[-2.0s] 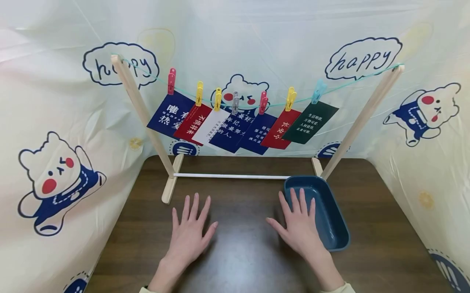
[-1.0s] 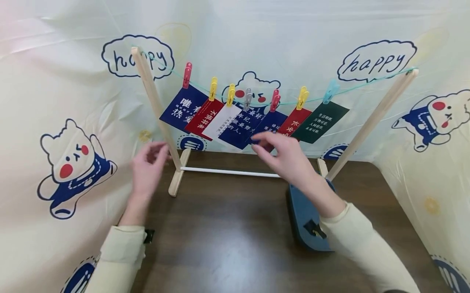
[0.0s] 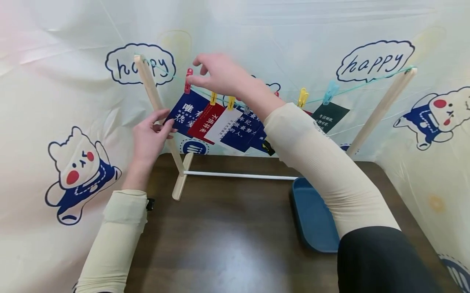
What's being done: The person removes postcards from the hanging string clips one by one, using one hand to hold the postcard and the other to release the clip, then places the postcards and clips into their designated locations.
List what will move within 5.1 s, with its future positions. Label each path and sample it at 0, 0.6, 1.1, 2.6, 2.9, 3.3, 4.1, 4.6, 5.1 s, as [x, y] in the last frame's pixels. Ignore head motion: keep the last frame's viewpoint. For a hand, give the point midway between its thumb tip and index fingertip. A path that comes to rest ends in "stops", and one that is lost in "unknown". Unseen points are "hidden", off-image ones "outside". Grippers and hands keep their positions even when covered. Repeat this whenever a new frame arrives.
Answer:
navy postcard with large white characters: [187, 112] [191, 114] [191, 115] [171, 110] [169, 113] [170, 115] [179, 130] [192, 151] [212, 173]
red clothespin: [189, 81] [190, 83] [191, 84] [188, 72] [187, 71] [188, 72] [206, 90] [221, 115] [245, 145]
left hand: [165, 115] [169, 120] [168, 119] [144, 120] [141, 124] [141, 125] [150, 142] [167, 161] [189, 181]
right hand: [183, 72] [181, 74] [182, 76] [179, 64] [178, 63] [180, 63] [196, 83] [213, 111] [236, 145]

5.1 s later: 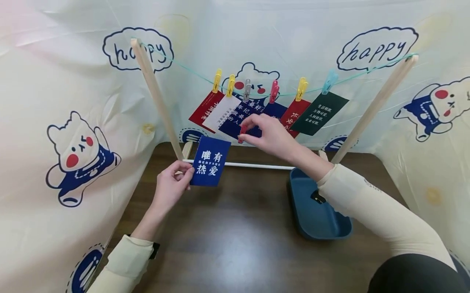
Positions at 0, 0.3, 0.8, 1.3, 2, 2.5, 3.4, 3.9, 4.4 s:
navy postcard with large white characters: [210, 162] [218, 174] [230, 197] [230, 205] [230, 218] stops
red clothespin: [242, 133] [254, 148] [271, 164] [285, 172] [309, 180] [316, 211] [316, 215] stops
left hand: [187, 169] [196, 181] [208, 200] [208, 207] [208, 223] [209, 226] [207, 226] [208, 210] [205, 181]
right hand: [233, 133] [244, 148] [261, 163] [276, 173] [300, 179] [306, 210] [305, 210] [300, 197] [291, 171]

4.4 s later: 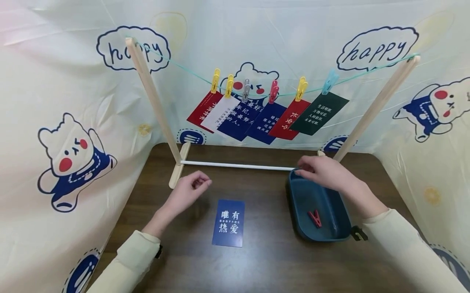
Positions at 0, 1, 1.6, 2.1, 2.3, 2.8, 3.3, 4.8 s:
red postcard with white characters: [205, 111] [205, 111] [205, 111] [207, 111] [207, 112] [206, 111] [204, 109] [190, 101]
yellow clothespin: [215, 81] [215, 81] [215, 81] [215, 82] [216, 82] [215, 82] [210, 81] [212, 68]
left hand: [203, 183] [180, 123] [183, 110] [188, 111] [189, 112] [186, 111] [180, 110] [158, 106]
right hand: [291, 172] [248, 106] [213, 70] [207, 72] [209, 74] [208, 75] [204, 73] [207, 63]

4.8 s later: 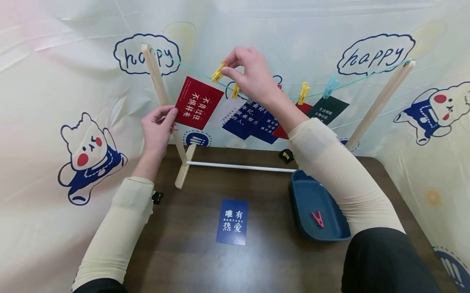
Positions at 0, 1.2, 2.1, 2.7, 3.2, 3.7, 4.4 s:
red postcard with white characters: [198, 103] [218, 144] [230, 182] [231, 207] [228, 216] [232, 217] [236, 220]
yellow clothespin: [219, 72] [260, 117] [287, 159] [306, 184] [311, 194] [313, 205] [313, 216]
left hand: [169, 107] [192, 146] [207, 184] [208, 206] [206, 215] [211, 218] [215, 223]
right hand: [216, 66] [253, 119] [279, 159] [298, 184] [304, 193] [305, 202] [304, 212]

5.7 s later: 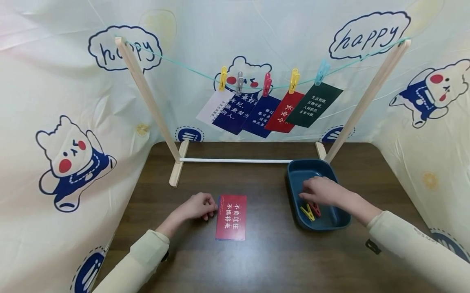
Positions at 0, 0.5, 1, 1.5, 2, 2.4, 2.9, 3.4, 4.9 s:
white postcard with dark text: [214, 107] [214, 107] [214, 107] [214, 107] [215, 109] [216, 109] [216, 109] [214, 107] [201, 101]
yellow clothespin: [223, 78] [223, 78] [223, 78] [223, 78] [223, 78] [224, 80] [224, 80] [222, 78] [227, 67]
left hand: [208, 209] [210, 179] [201, 141] [188, 119] [195, 114] [196, 114] [196, 114] [193, 114] [174, 108]
right hand: [295, 196] [287, 160] [259, 122] [231, 87] [217, 70] [217, 70] [216, 73] [216, 73] [225, 59]

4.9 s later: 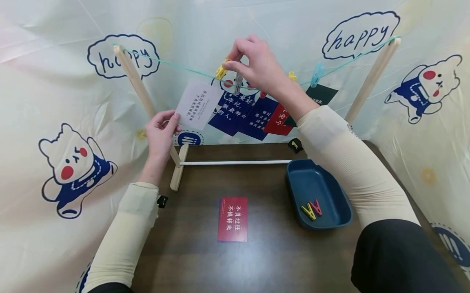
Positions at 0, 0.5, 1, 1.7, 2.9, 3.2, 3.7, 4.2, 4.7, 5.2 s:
white postcard with dark text: [198, 104] [201, 110] [209, 124] [225, 170] [228, 207] [230, 209] [232, 214] [234, 215] stops
yellow clothespin: [222, 70] [228, 71] [252, 100] [279, 142] [300, 182] [310, 198] [326, 212] stops
left hand: [172, 112] [173, 118] [180, 134] [202, 173] [206, 216] [207, 220] [210, 226] [211, 227] [212, 229] [212, 230]
right hand: [220, 63] [227, 67] [251, 98] [276, 145] [293, 183] [301, 193] [316, 207] [317, 207] [312, 203] [305, 202]

